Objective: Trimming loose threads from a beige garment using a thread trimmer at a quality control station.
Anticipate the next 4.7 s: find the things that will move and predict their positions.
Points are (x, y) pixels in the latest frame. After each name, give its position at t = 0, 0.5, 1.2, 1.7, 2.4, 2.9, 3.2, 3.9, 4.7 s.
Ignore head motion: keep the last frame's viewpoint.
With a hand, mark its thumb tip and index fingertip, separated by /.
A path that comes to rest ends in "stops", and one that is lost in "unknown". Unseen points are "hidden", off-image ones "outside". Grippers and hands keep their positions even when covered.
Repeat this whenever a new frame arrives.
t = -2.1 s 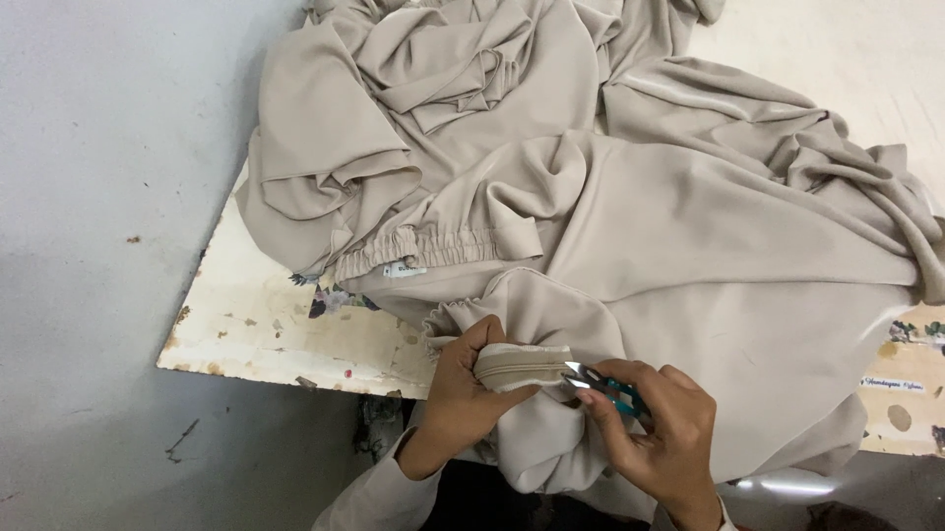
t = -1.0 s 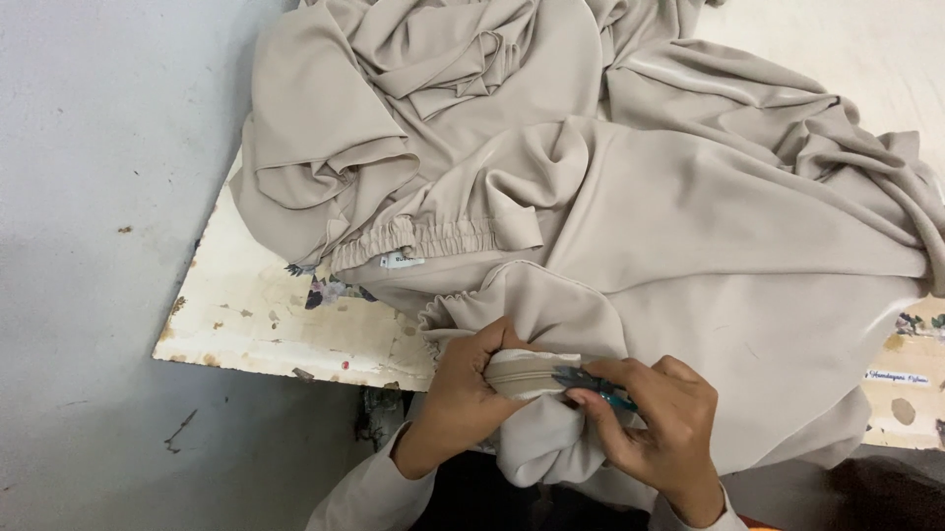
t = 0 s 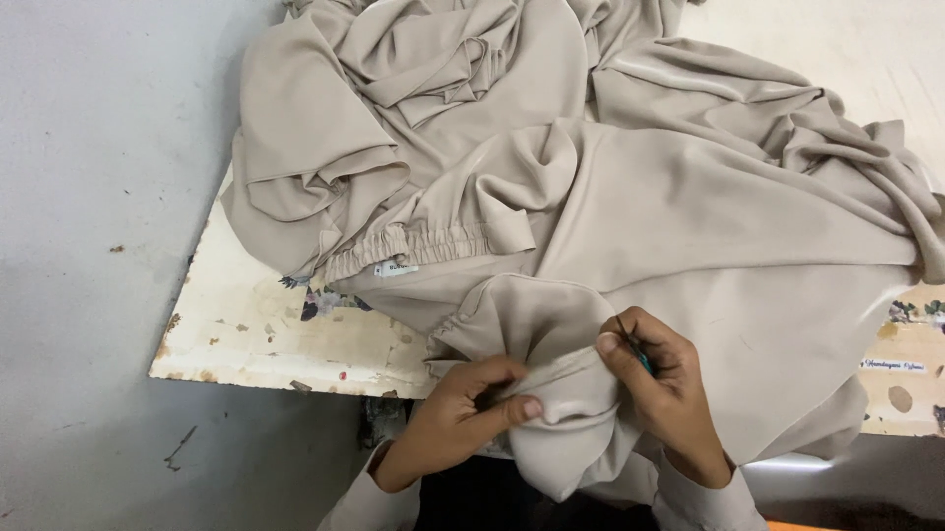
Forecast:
teal thread trimmer: (636, 348) (623, 382) (595, 397) (790, 380) (625, 390) (586, 392) (580, 394) (676, 384) (610, 392)
left hand: (538, 406)/(541, 398) (550, 382)/(514, 375) (555, 391)/(520, 380) (564, 397)/(517, 388) (531, 355)/(503, 369) (543, 360)/(504, 368) (539, 359)/(505, 368) (515, 353)/(490, 355) (520, 380)/(490, 363)
right hand: (604, 338)/(611, 362) (591, 379)/(614, 362) (561, 399)/(598, 372) (777, 341)/(735, 377) (593, 382)/(618, 365) (572, 395)/(598, 382) (569, 397)/(592, 384) (632, 363)/(632, 376) (553, 394)/(550, 369)

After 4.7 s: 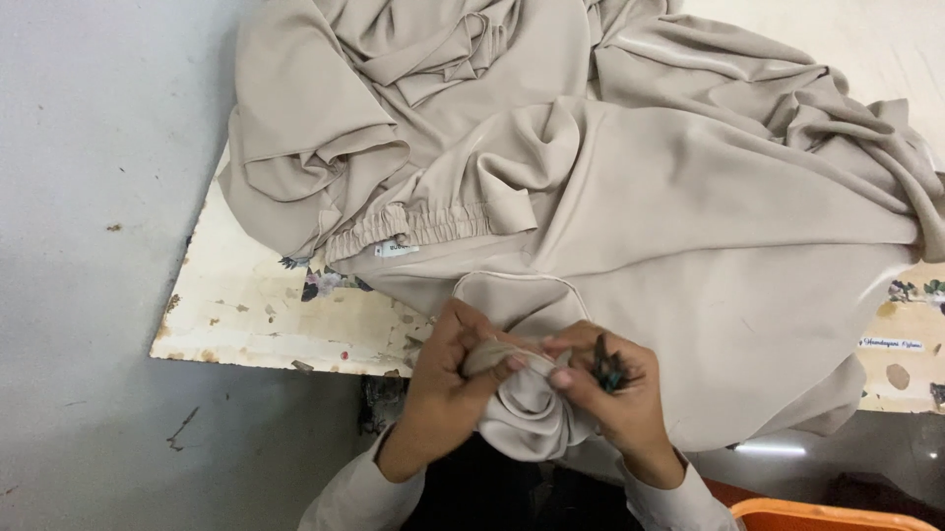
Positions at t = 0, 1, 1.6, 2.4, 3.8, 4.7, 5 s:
teal thread trimmer: (608, 370) (634, 375) (640, 385) (678, 374) (623, 381) (606, 369) (583, 397)
beige garment: (638, 267) (641, 268) (638, 267) (638, 269) (641, 263) (628, 265) (619, 260)
left hand: (520, 358)/(489, 342) (487, 335)/(533, 352) (567, 392)/(508, 380) (538, 373)/(516, 355) (498, 340)/(501, 361) (537, 387)/(529, 329) (494, 345)/(490, 372)
right hand: (552, 373)/(549, 348) (587, 353)/(622, 393) (610, 393)/(625, 365) (655, 346)/(641, 346) (577, 383)/(593, 373) (584, 366)/(562, 345) (609, 366)/(580, 367)

